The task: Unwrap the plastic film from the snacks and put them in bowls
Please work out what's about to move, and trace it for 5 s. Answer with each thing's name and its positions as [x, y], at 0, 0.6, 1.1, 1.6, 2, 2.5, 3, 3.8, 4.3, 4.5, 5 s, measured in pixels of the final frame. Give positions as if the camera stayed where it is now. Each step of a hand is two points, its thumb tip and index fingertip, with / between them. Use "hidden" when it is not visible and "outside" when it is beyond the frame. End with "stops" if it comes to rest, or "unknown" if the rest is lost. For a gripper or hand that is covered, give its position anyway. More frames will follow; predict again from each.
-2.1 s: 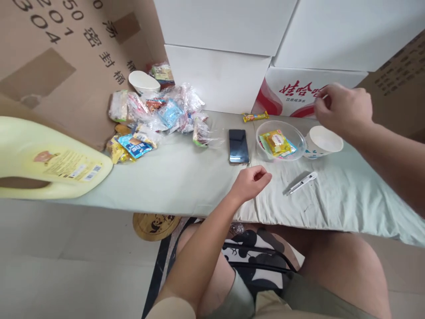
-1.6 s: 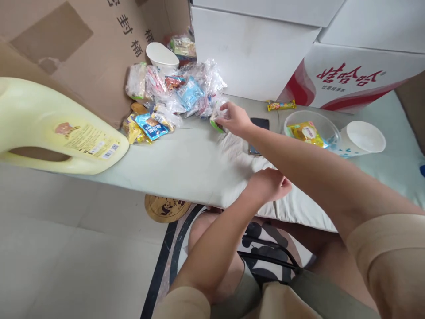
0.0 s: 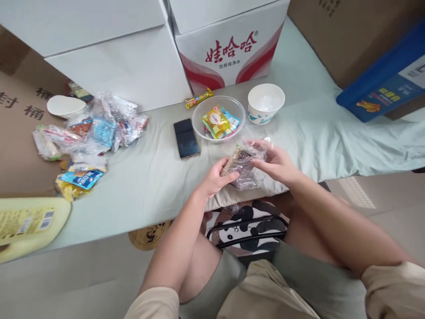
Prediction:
yellow-green and brown snack packet: [240, 166] [230, 153] [226, 156] [212, 151] [222, 152] [216, 157] [227, 167] [227, 171] [228, 176] stops
clear plastic film: [246, 168] [231, 150] [226, 153] [214, 149] [223, 150] [217, 154] [224, 166] [211, 173] [205, 169] [208, 167] [214, 167]
white utility knife: [265, 141] [265, 141] [265, 141] [266, 153] [236, 156] [259, 147] [265, 144] stops
left hand: [241, 172]/[239, 160] [234, 157]/[227, 150] [223, 157]/[218, 148] [218, 158]/[204, 149] [228, 159]/[213, 151] [221, 162]/[200, 148] [215, 162]/[207, 153] [202, 156]/[198, 162] [196, 154]/[194, 160] [200, 155]/[198, 161] [200, 148]/[197, 162]
right hand: [252, 158]/[249, 143] [239, 169]/[224, 161] [246, 164]/[232, 157] [265, 159]/[264, 157] [237, 165]/[240, 172] [261, 153]/[262, 154] [237, 177]/[231, 157] [244, 168]/[241, 169] [241, 183]/[236, 179] [244, 168]/[240, 158] [232, 185]/[227, 168]

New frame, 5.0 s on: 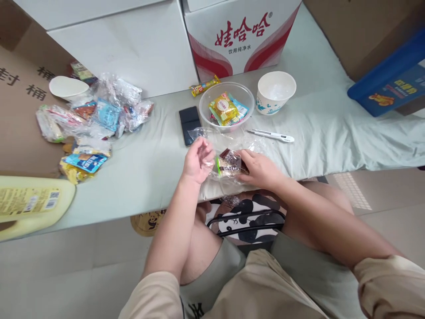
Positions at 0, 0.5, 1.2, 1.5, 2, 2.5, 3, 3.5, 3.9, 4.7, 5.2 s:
yellow-green and brown snack packet: [230, 163] [243, 150] [252, 112] [208, 104] [213, 107] [219, 90] [217, 106] [224, 107] stops
clear plastic film: [220, 152] [219, 159] [207, 159] [218, 158] [215, 157] [221, 149] [216, 153] [217, 155] [216, 156] [225, 157] [218, 156]
left hand: [206, 133]/[203, 148] [193, 138]/[187, 151] [169, 147]/[162, 156] [173, 144]/[168, 153] [176, 143]/[172, 151] [178, 142]/[175, 150] [179, 142]/[174, 151] [178, 141]/[173, 151] [189, 146]/[185, 156] [210, 155]/[209, 151] [176, 151]/[169, 154]
right hand: [237, 174]/[232, 157] [244, 158]/[242, 150] [245, 120]/[250, 114] [212, 107]/[209, 96] [219, 118]/[221, 101] [224, 98]/[221, 88] [218, 122]/[215, 107] [229, 112]/[225, 105] [238, 151]/[236, 135] [247, 175]/[239, 161] [260, 158]/[264, 141]

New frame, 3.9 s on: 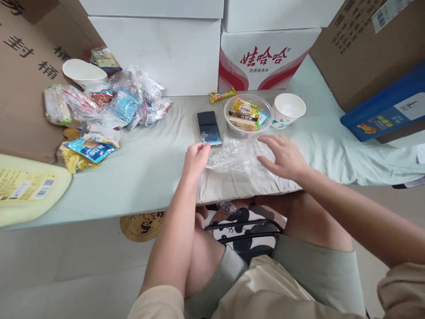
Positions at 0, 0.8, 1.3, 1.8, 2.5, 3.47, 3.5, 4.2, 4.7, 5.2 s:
clear plastic film: [236, 157] [243, 159] [241, 156] [239, 157] [243, 168] [245, 177] [245, 177] [237, 166] [243, 158] [244, 150]
left hand: [211, 145]/[206, 154] [230, 156]/[229, 152] [203, 147]/[193, 149] [210, 154]/[197, 153] [217, 155]/[209, 153] [215, 161]/[212, 153] [217, 163]/[213, 151] [230, 154]/[217, 135] [230, 142]/[228, 145] [232, 154]/[229, 151]
right hand: [259, 154]/[256, 140] [261, 178]/[254, 165] [279, 162]/[281, 148] [273, 157]/[270, 150] [268, 177]/[263, 169] [277, 197]/[271, 185] [278, 201]/[270, 186] [245, 166]/[248, 170] [250, 149]/[247, 154] [263, 153]/[250, 153]

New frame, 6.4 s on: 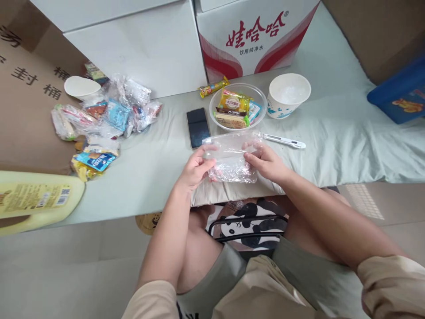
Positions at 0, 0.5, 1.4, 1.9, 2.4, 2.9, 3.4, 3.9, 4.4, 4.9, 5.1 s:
clear plastic film: [231, 158] [230, 156] [288, 108] [280, 96] hidden hidden hidden hidden hidden hidden hidden
red and blue snack packet: hidden hidden hidden [124, 125] [118, 130] [174, 190] [241, 181] [246, 183] [256, 183] [257, 179] [255, 182]
clear plastic film: hidden hidden hidden [124, 122] [116, 128] [174, 187] [247, 183] [246, 191] [258, 181] [258, 177] [255, 181]
left hand: [219, 161]/[217, 153] [215, 160]/[209, 145] [239, 158]/[239, 152] [228, 164]/[227, 166] [218, 167]/[217, 173] [160, 181]/[163, 190] [238, 175]/[249, 171] [248, 187]/[256, 173] [252, 177]/[253, 179] [254, 185]/[254, 165] [253, 182]/[253, 167]
right hand: [239, 157]/[241, 154] [241, 157]/[247, 142] [282, 113]/[296, 116] [255, 79]/[263, 73] [143, 133]/[137, 125] [223, 173]/[224, 172] [260, 191]/[257, 183] [253, 168]/[254, 170] [249, 181]/[252, 181] [254, 182]/[258, 172] [258, 183]/[259, 166]

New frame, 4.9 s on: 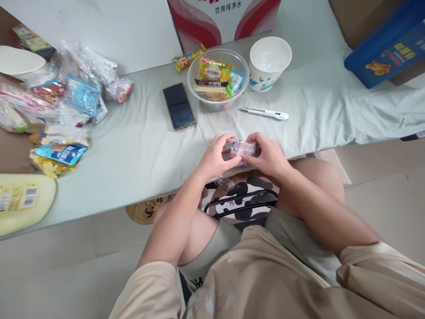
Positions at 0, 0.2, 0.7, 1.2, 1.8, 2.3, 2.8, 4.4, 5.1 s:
white utility knife: [265, 113] [265, 113] [262, 117] [250, 130] [258, 126] stops
red and blue snack packet: [242, 151] [240, 153] [208, 129] [199, 126] [223, 144] [228, 145] [218, 149] hidden [234, 75]
clear plastic film: [242, 149] [240, 151] [205, 129] [193, 126] [227, 144] [235, 138] [210, 160] [153, 148] [171, 170]
left hand: [240, 159]/[239, 140] [239, 155]/[238, 142] [210, 129]/[207, 125] [203, 125]/[198, 126] [212, 138]/[212, 133] [215, 149]/[212, 152] [198, 124]/[197, 145] [124, 123]/[124, 135] [155, 136]/[153, 139]
right hand: [240, 157]/[244, 146] [244, 156]/[244, 139] [261, 124]/[260, 118] [251, 138]/[245, 132] [256, 145]/[246, 147] [254, 147]/[248, 137] [219, 149]/[223, 136] unknown

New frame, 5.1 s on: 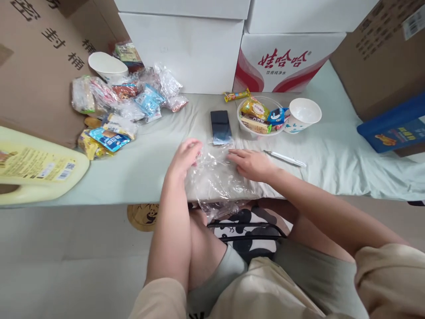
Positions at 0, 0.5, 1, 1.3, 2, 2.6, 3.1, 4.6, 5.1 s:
clear plastic film: [216, 177] [240, 181] [245, 188] [259, 152] [257, 171] [253, 160] [261, 163] hidden hidden
left hand: [205, 145]/[201, 147] [224, 171]/[226, 174] [254, 165]/[246, 171] [248, 140]/[251, 150] [240, 149]/[241, 159] [251, 155]/[244, 149] [242, 152]/[240, 161] [253, 155]/[247, 162] [234, 162]/[239, 165]
right hand: [239, 168]/[225, 161] [264, 176]/[259, 178] [259, 187]/[253, 178] [266, 147]/[262, 153] [268, 158]/[265, 156] [263, 160]/[261, 164] [282, 155]/[275, 157] [245, 81]/[244, 79] [151, 112]/[138, 100]

